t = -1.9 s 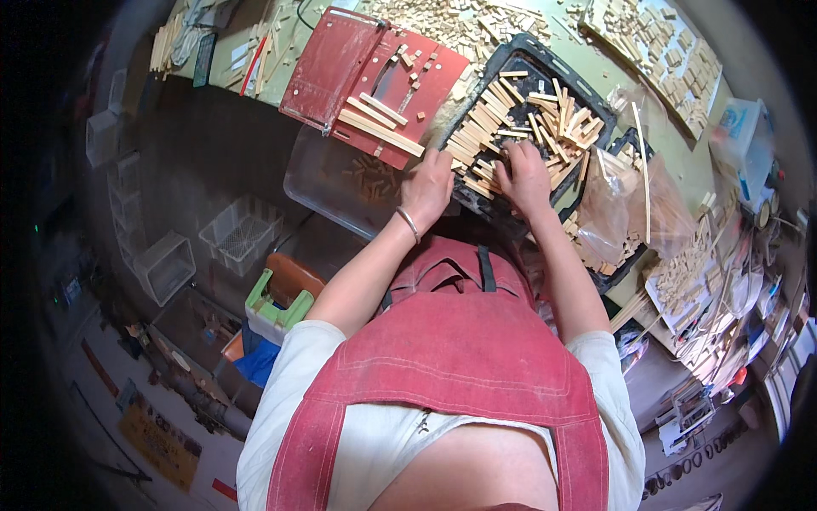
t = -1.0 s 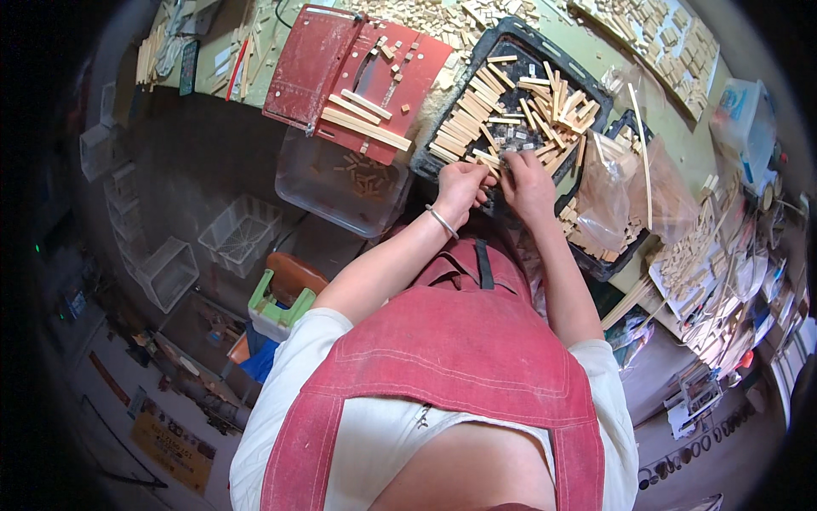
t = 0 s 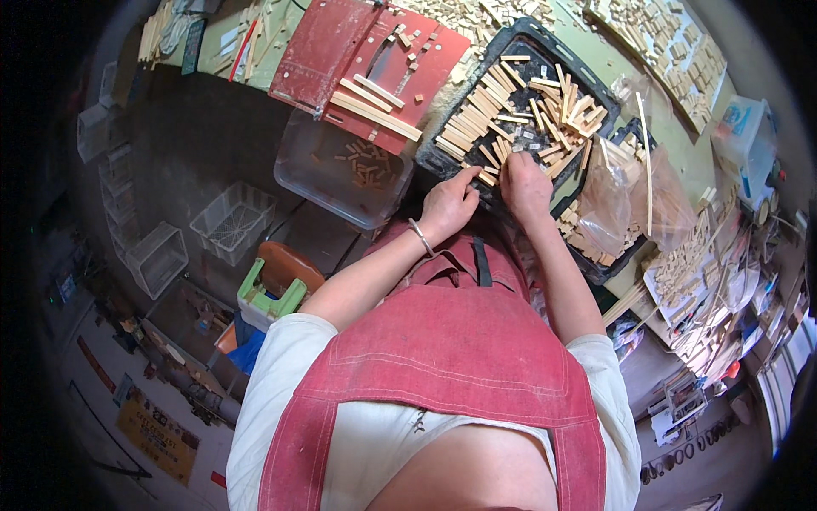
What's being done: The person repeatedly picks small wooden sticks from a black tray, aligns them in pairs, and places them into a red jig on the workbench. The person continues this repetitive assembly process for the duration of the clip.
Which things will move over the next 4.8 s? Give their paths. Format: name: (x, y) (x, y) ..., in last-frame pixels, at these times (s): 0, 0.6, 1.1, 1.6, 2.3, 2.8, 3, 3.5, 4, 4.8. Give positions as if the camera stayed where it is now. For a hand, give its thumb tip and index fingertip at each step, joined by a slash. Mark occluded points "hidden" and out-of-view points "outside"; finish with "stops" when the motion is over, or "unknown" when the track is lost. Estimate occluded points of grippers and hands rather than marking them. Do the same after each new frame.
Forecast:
bundle of short wooden sticks: hidden hidden hidden hidden hidden hidden hidden (557, 119) (557, 122) (536, 157)
left hand: (473, 189)/(476, 173) (480, 191)/(484, 172) (472, 192)/(477, 171) (474, 200)/(480, 174) (470, 191)/(474, 169) (479, 183)/(481, 161) (489, 180)/(491, 159) (523, 145)/(523, 124) (546, 130)/(544, 116) (541, 161)/(549, 147)
right hand: (505, 167)/(511, 167) (505, 168)/(512, 168) (509, 141)/(515, 138) (527, 150)/(535, 151) (510, 168)/(518, 156) (539, 127)/(572, 109) (543, 125)/(571, 109) (545, 136)/(567, 122) (547, 135)/(565, 123) (542, 176)/(550, 157)

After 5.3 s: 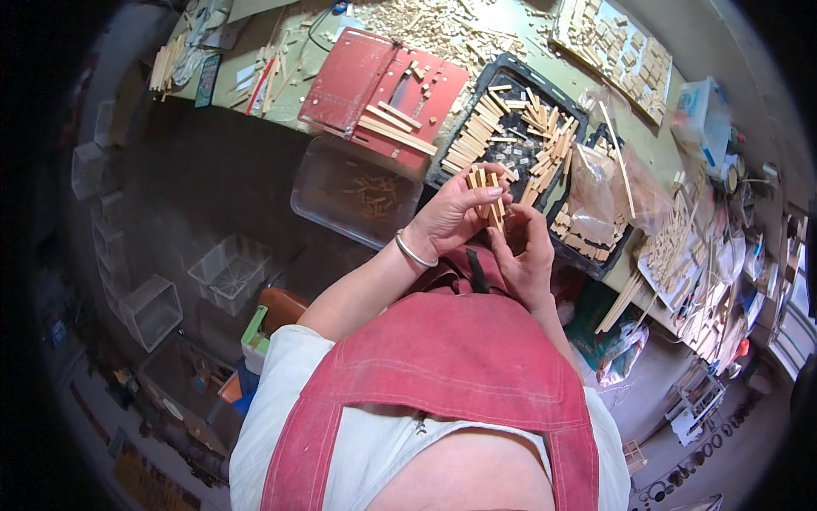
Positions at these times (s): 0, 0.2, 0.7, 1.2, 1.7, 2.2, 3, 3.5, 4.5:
bundle of short wooden sticks: (485, 192) (469, 206) (427, 234) (427, 236) (431, 238) (431, 265) (432, 268) (429, 270) (434, 227)
left hand: (495, 190)/(498, 170) (468, 182)/(478, 173) (427, 218)/(460, 195) (439, 260)/(463, 222) (447, 253)/(460, 235) (446, 288)/(468, 262) (443, 293)/(466, 269) (440, 297)/(458, 281) (450, 238)/(461, 219)
right hand: (488, 232)/(510, 205) (476, 245)/(492, 222) (460, 267)/(467, 248) (439, 260)/(442, 241) (460, 266)/(466, 251) (445, 278)/(444, 255) (444, 274)/(444, 263) (435, 276)/(436, 266) (450, 258)/(456, 249)

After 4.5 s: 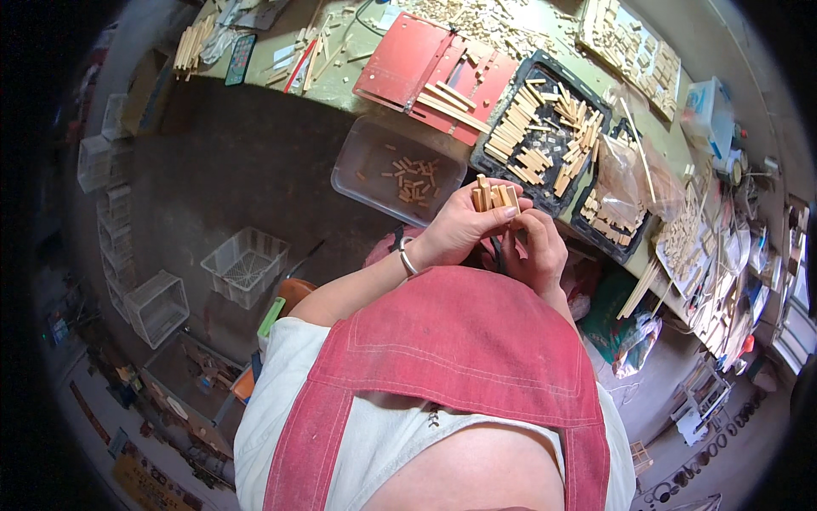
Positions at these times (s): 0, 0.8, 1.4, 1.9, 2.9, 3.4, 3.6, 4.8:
bundle of short wooden sticks: (494, 197) (499, 200) (505, 201) (499, 201) (508, 193) (531, 185) (546, 173) (520, 176)
left hand: (512, 205)/(518, 190) (514, 215)/(522, 187) (475, 172)/(525, 181) (472, 167)/(519, 176) (482, 161)/(523, 173) (506, 156)/(541, 165) (526, 150)/(549, 155) (525, 167)/(525, 164)
right hand: (507, 228)/(516, 217) (500, 236)/(514, 206) (494, 220)/(514, 205) (538, 218)/(551, 199) (523, 214)/(532, 204) (547, 202)/(557, 194) (563, 190)/(571, 180) (551, 134)/(556, 134)

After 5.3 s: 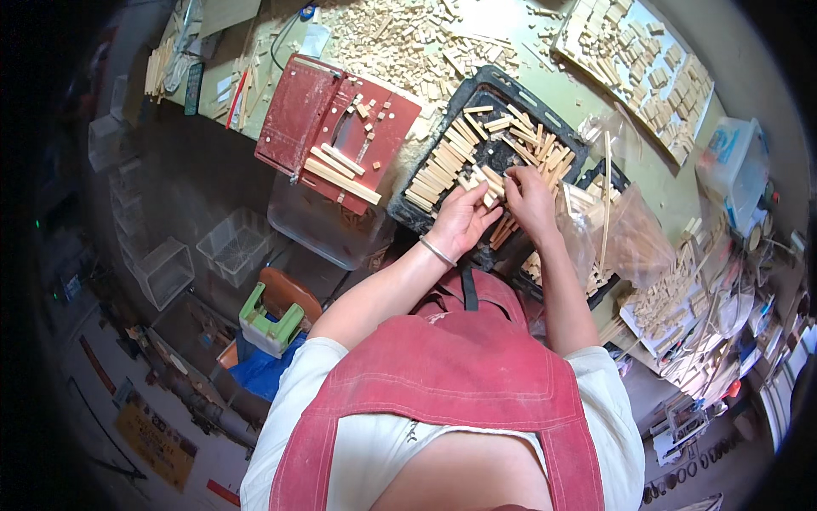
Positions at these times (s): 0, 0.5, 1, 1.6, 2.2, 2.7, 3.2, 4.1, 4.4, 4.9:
short wooden stick: hidden hidden (478, 111) (478, 111) (478, 111) (478, 111) (478, 116) (468, 188) (469, 192) (476, 158)
short wooden stick: hidden hidden hidden hidden hidden (477, 122) (479, 121) (465, 191) (466, 195) (458, 192)
left hand: (479, 185)/(487, 181) (462, 212)/(472, 209) (454, 223)/(459, 219) (448, 224)/(453, 219) (441, 222)/(445, 218) (439, 223)/(444, 218) (440, 222)/(445, 218) (463, 199)/(468, 176) (462, 201)/(470, 180) (453, 189)/(460, 175)
right hand: (508, 179)/(510, 174) (496, 181)/(504, 169) (493, 185)/(501, 178) (470, 156)/(477, 153) (502, 133)/(504, 121) (486, 125)/(486, 113) (490, 129)/(491, 117) (469, 202)/(472, 191) (469, 204)/(473, 191) (476, 168)/(481, 165)

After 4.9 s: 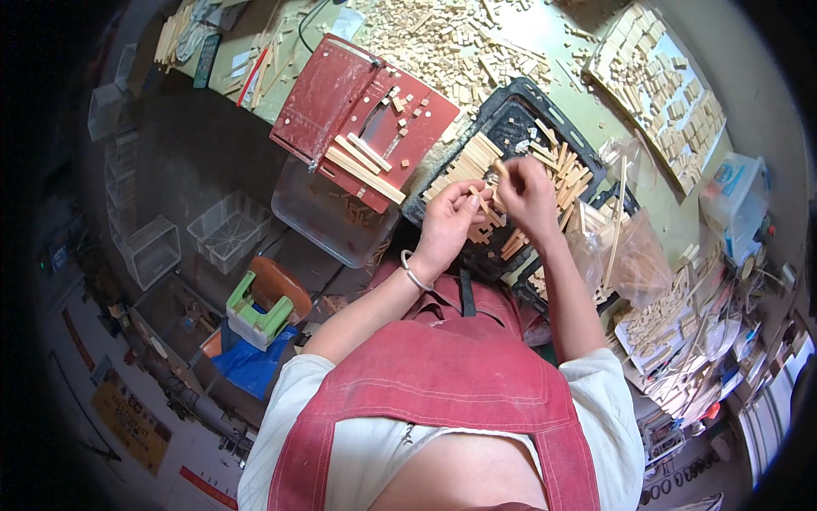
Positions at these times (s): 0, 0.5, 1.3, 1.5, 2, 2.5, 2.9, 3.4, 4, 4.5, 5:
short wooden stick: (500, 167) (497, 134) stops
short wooden stick: (479, 199) (471, 194) (468, 224) hidden hidden hidden hidden hidden hidden hidden hidden
left hand: (475, 195)/(481, 182) (471, 203)/(472, 190) (461, 232)/(464, 218) (460, 232)/(463, 219) (462, 242)/(465, 229) (462, 244)/(467, 230) (481, 260)/(491, 248) (474, 258)/(484, 246) (474, 260)/(483, 249) (480, 258)/(487, 246) (485, 241)/(490, 230)
right hand: (499, 176)/(504, 174) (512, 144)/(515, 128) (507, 148)/(507, 137) (519, 173)/(521, 166) (495, 206)/(503, 203) (504, 199)/(512, 199) (509, 195)/(518, 187) (514, 205)/(522, 188) (543, 211)/(548, 200) (537, 176)/(551, 169) (545, 184)/(557, 181)

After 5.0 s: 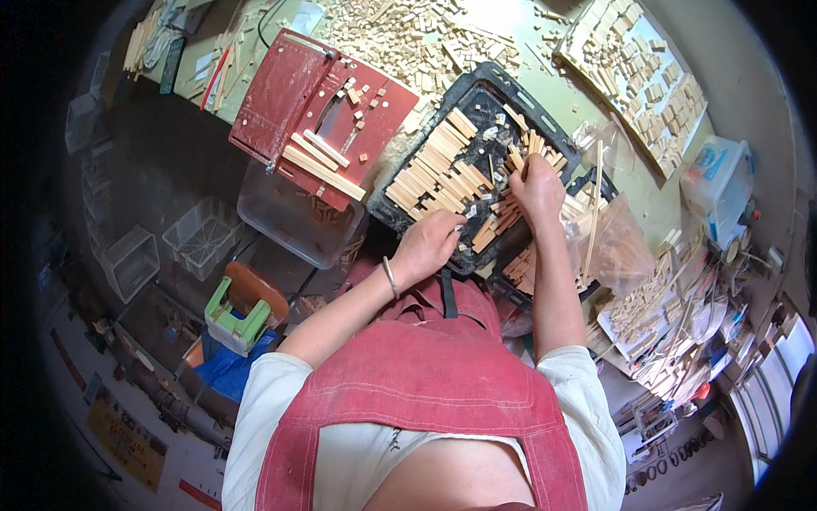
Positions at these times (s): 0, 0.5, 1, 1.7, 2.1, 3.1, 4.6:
bundle of short wooden sticks: (523, 164) (523, 163) (538, 181) (536, 218) (491, 255) (361, 333) (354, 302)
left hand: (455, 234)/(461, 223) (483, 205)/(486, 194) (526, 171)/(527, 162) (524, 219)/(534, 208) (478, 250)/(490, 244) (336, 345)/(336, 341) (346, 323)/(344, 318)
right hand: (517, 172)/(530, 169) (517, 173)/(531, 170) (532, 190)/(541, 187) (521, 225)/(529, 216) (476, 266)/(483, 251) (359, 321)/(359, 313) (365, 300)/(355, 279)

